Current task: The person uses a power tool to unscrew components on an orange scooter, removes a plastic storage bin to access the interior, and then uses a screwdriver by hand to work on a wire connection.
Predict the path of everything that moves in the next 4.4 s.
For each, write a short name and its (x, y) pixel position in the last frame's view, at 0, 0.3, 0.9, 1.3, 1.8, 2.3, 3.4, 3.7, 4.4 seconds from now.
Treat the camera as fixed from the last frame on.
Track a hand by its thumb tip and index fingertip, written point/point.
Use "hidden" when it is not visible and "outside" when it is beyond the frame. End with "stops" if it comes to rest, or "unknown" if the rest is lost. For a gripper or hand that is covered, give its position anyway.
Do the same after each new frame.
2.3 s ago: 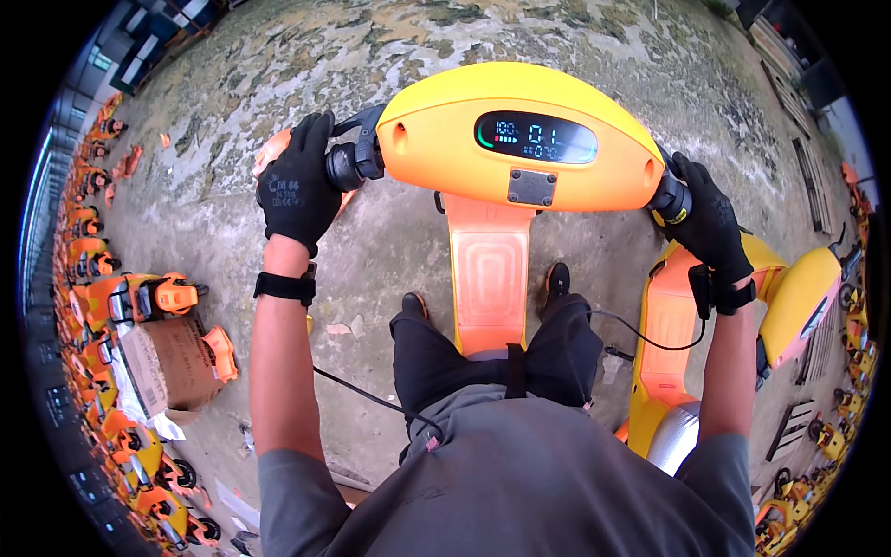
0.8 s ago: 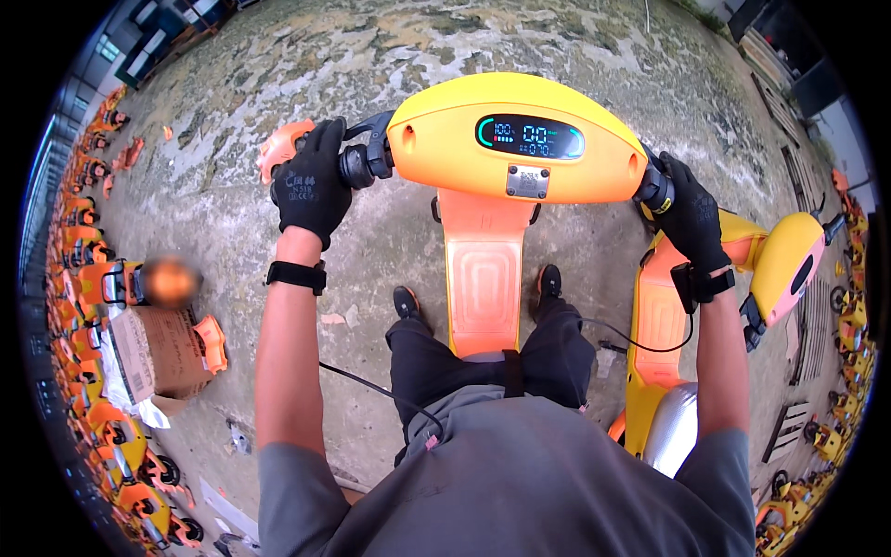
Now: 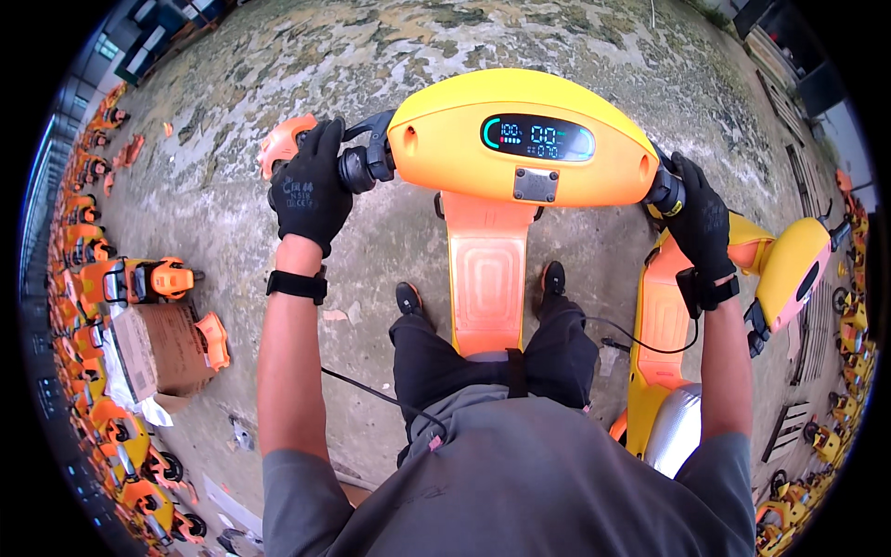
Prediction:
yellow-orange scooter with wrapped seat: (489, 233) (491, 207) (476, 135) (474, 150) (481, 120) (481, 141) (465, 108) (465, 153) (478, 290)
left hand: (346, 174)/(339, 126) (348, 135)/(353, 93) (353, 105)/(349, 67) (350, 100)/(350, 66) (357, 68)/(367, 34) (353, 79)/(361, 45) (360, 63)/(364, 32) (349, 96)/(353, 61) (341, 217)/(327, 178)
right hand: (666, 197)/(677, 158) (658, 165)/(670, 124) (640, 104)/(636, 67) (641, 104)/(641, 68) (636, 106)/(641, 76) (646, 102)/(647, 76) (639, 82)/(630, 47) (650, 122)/(645, 78) (668, 242)/(680, 199)

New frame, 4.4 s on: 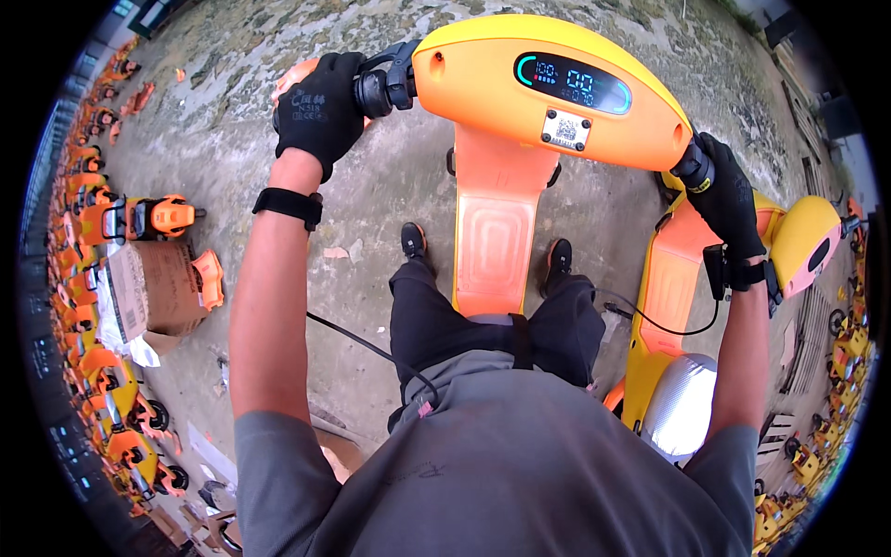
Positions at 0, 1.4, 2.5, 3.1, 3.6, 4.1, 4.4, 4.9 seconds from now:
yellow-orange scooter with wrapped seat: (500, 192) (501, 209) stops
left hand: (365, 109)/(358, 69) (392, 113)/(382, 77) (390, 113)/(391, 71) (391, 126)/(395, 87) (409, 107)/(417, 72) (406, 113)/(406, 56) (400, 121)/(404, 66) (395, 119)/(394, 56)
right hand: (689, 180)/(701, 138) (713, 193)/(715, 155) (716, 197)/(720, 158) (725, 189)/(722, 153) (723, 203)/(724, 168) (718, 206)/(722, 170) stops

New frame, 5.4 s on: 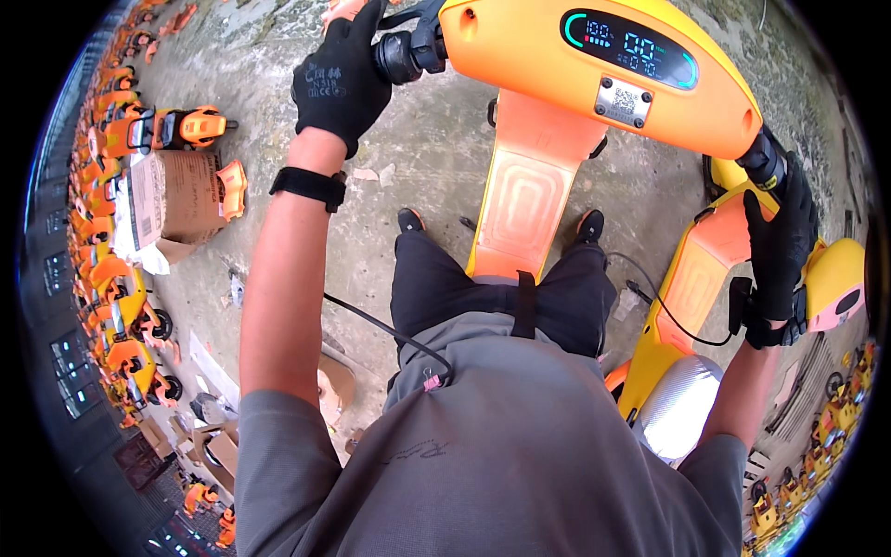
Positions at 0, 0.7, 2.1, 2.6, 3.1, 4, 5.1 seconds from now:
yellow-orange scooter with wrapped seat: (536, 164) (495, 163) (490, 160) (395, 315) stops
left hand: (387, 66)/(380, 8) (368, 158)/(326, 114) (355, 180)/(336, 163) (377, 397)/(377, 409) (436, 392)/(448, 399) (442, 390)/(460, 393) (428, 381)/(449, 403)
right hand: (762, 193)/(791, 158) (687, 121)/(719, 85) (570, 196)/(581, 164) (350, 243)/(321, 213) (361, 184)/(348, 172) (320, 144)/(332, 134) (186, 227)/(187, 223)

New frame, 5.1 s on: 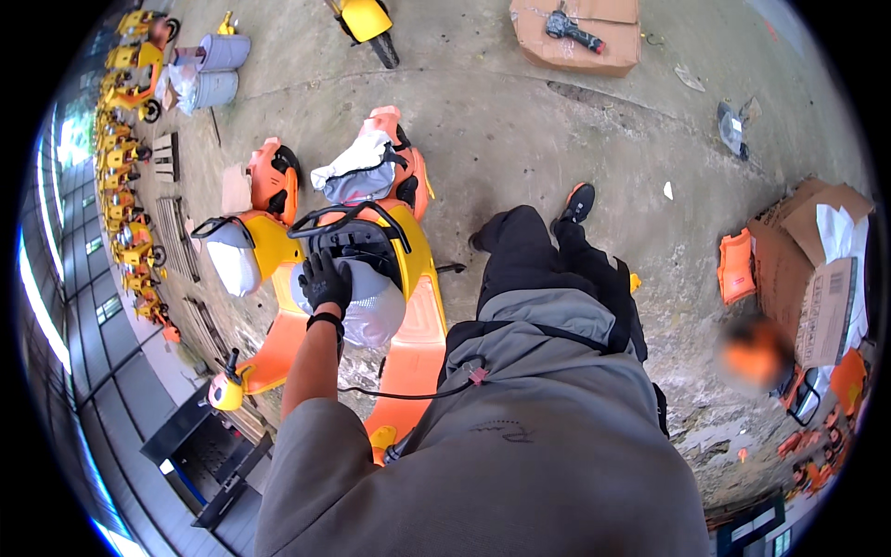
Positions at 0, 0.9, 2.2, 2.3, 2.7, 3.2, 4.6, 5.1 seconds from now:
left hand: (347, 266)/(326, 251) (388, 264)/(370, 256) (476, 181)/(478, 196) (495, 157)/(495, 171) (569, 30)/(554, 39) (593, 5)/(582, 11) outside outside
right hand: (727, 325)/(724, 330) (690, 320)/(691, 323) (727, 165)/(727, 173) (742, 167)/(741, 174) (788, 136)/(786, 139) unknown

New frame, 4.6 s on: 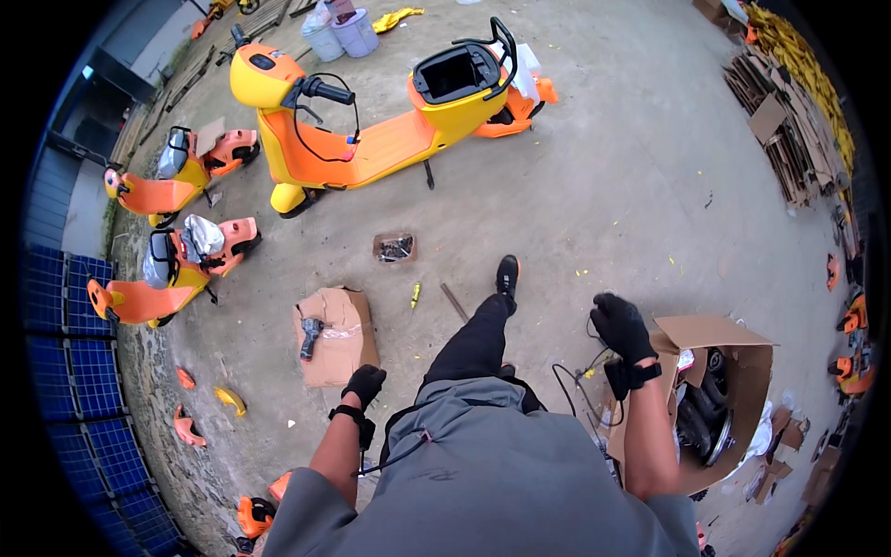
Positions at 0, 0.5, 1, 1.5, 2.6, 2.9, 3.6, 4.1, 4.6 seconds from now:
black plastic storage bin: (454, 74) (454, 74) (454, 74) (448, 76) (466, 107) (464, 104) (461, 98) (460, 87) (475, 91)
left hand: (384, 370)/(381, 376) (404, 231)/(401, 238) (396, 200)/(394, 207) (413, 146)/(413, 157) (424, 108)/(424, 118) (425, 105)/(420, 118) (421, 97)/(420, 111) (420, 100)/(423, 104) (434, 80)/(435, 92)
right hand: (594, 312)/(596, 302) (620, 340)/(624, 341) (570, 130)/(569, 135) (475, 60)/(479, 59) (495, 77)/(505, 83) (490, 73)/(503, 77) (485, 63)/(499, 68) (478, 54)/(485, 53) (480, 98)/(474, 98)

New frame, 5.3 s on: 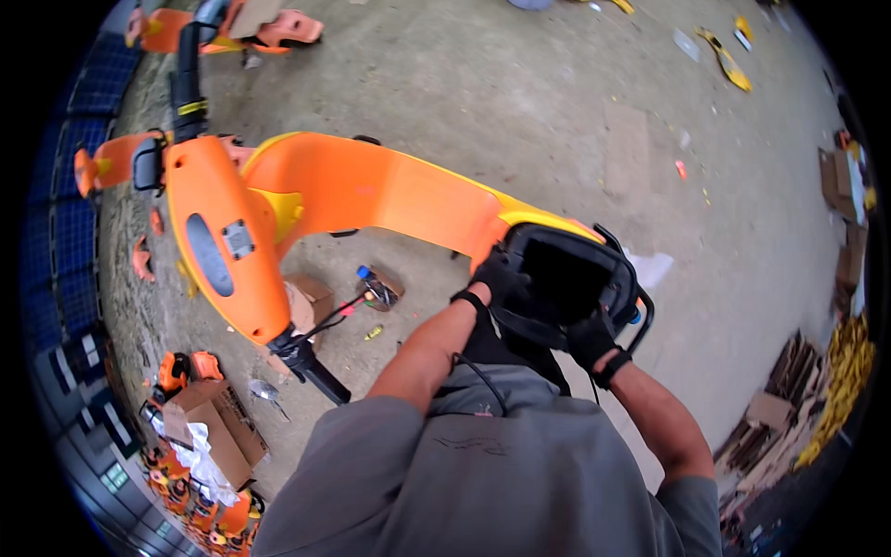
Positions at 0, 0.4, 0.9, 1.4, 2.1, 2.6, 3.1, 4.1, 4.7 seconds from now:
black plastic storage bin: (562, 283) (558, 288) (567, 289) (569, 289) (574, 291) (579, 292) (586, 302) (582, 315) (581, 315)
left hand: (523, 281)/(507, 251) (511, 276)/(498, 263) (515, 275)/(505, 265) (522, 282)/(512, 267) (517, 276)/(510, 268) (525, 279)/(514, 266) (540, 294)/(528, 273) (523, 309)/(514, 296) (523, 306)/(515, 293)
right hand: (563, 326)/(557, 306) (605, 357)/(596, 349) (607, 336)/(604, 327) (596, 333)/(595, 334) (588, 338)/(583, 328) (587, 339)/(589, 323) (593, 360)/(594, 352) (597, 371)/(593, 358) (589, 368)/(581, 353)

